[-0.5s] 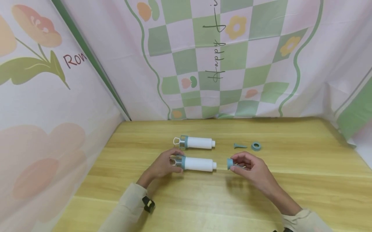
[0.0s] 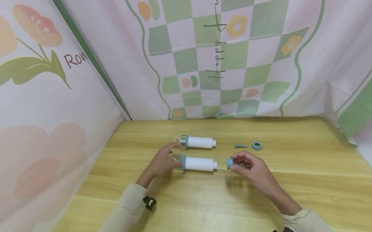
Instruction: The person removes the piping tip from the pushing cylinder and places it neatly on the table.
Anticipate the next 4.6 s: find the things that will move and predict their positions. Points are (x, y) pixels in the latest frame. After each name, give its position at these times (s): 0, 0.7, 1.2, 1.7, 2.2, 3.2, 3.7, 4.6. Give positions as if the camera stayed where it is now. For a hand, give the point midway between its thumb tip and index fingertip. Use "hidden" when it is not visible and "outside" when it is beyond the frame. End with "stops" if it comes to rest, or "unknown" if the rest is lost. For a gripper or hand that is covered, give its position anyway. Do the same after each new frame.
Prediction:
teal screw ring: (230, 163) (229, 162) (229, 162) (226, 164) (225, 165) (224, 164) (220, 160) (220, 162)
long teal piping tip: (238, 165) hidden hidden hidden hidden hidden (227, 163) (226, 163)
left hand: (191, 155) (208, 153) (223, 162) (227, 162) (229, 163) (231, 165) (227, 161) (226, 164)

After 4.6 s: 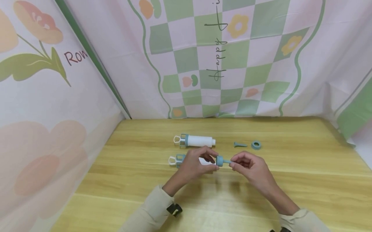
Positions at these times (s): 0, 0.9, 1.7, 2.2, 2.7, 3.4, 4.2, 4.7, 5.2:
teal screw ring: (220, 161) (220, 161) (221, 161) (222, 161) (223, 162) (226, 161) (244, 162) (252, 165) (257, 163)
long teal piping tip: (226, 162) (225, 161) (225, 160) (226, 161) (219, 161) (219, 160) (223, 161) (228, 163) (234, 168)
left hand: (226, 162) (226, 163) (227, 161) (228, 161) (229, 163) (227, 160) (226, 162) (232, 166) (237, 169)
right hand: (239, 163) (237, 163) (237, 161) (235, 160) (232, 161) (235, 159) (253, 160) (261, 163) (265, 160)

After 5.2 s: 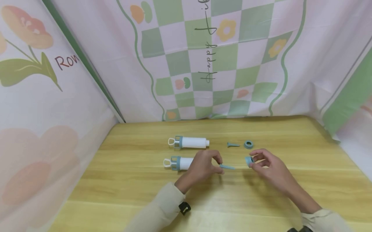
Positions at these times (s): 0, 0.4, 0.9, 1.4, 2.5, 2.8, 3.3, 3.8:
teal screw ring: (249, 161) (252, 161) (253, 160) (256, 164) stops
long teal piping tip: (227, 167) (232, 166) (237, 164) (240, 165) stops
left hand: (230, 169) (234, 168) (240, 167) (243, 168) stops
right hand: (257, 158) (258, 160) (260, 160) (263, 163) (261, 165) (262, 165) (264, 164) (265, 164)

